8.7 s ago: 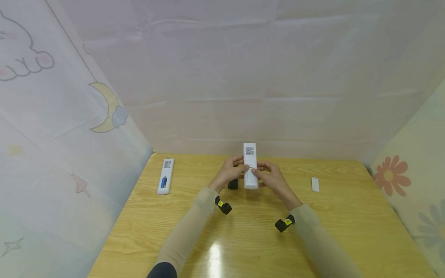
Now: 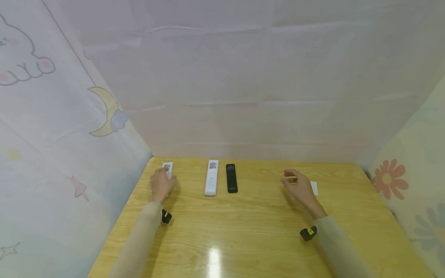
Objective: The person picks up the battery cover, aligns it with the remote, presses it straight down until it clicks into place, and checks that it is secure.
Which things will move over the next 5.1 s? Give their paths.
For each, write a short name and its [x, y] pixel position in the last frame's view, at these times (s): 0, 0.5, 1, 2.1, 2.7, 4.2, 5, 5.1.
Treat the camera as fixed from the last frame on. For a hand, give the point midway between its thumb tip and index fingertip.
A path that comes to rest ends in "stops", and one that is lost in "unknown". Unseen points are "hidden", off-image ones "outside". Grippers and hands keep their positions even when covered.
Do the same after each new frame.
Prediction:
white remote control: [166, 176] [166, 177] [167, 177] [166, 179] [166, 178] [167, 175] [181, 168] [182, 169]
white battery cover: [314, 188] hidden hidden [313, 187] [313, 187] [313, 187] [309, 182] [308, 181]
left hand: [175, 173] [168, 177] [167, 179] [167, 177] [168, 177] [167, 171] [182, 164] [184, 164]
right hand: [288, 176] [302, 174] [312, 175] [320, 179] [321, 184] [321, 181] [316, 176] [315, 176]

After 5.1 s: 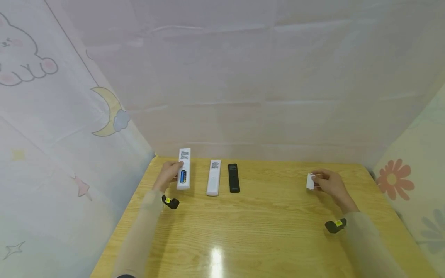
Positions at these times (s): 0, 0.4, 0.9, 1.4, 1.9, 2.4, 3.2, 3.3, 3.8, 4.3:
white remote control: [184, 169] [189, 168] [192, 168] [196, 168] [202, 168] [207, 169] [215, 169] [215, 169] [218, 169] [223, 169]
white battery cover: [311, 181] [306, 177] [301, 174] [295, 173] [289, 172] [285, 170] [280, 168] [279, 168] [275, 167] [275, 166]
left hand: [186, 164] [191, 163] [195, 163] [199, 163] [205, 163] [210, 163] [216, 162] [217, 163] [219, 163] [224, 164]
right hand: [318, 176] [314, 172] [308, 168] [303, 166] [296, 166] [292, 164] [286, 161] [285, 161] [282, 161] [281, 159]

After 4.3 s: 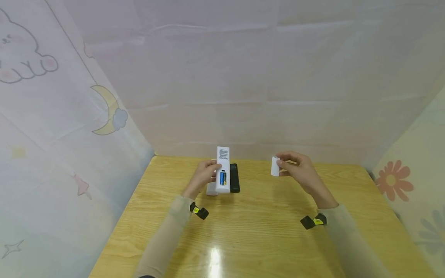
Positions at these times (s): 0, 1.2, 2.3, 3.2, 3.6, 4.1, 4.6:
white remote control: [223, 169] [231, 170] [239, 171] [242, 172] stops
white battery cover: [275, 166] [268, 165] [261, 168] [254, 172] [250, 176] [248, 178] [246, 179]
left hand: [225, 164] [234, 164] [241, 165] [245, 166] stops
right hand: [282, 160] [275, 159] [267, 162] [260, 165] [257, 169] [254, 170] [252, 172]

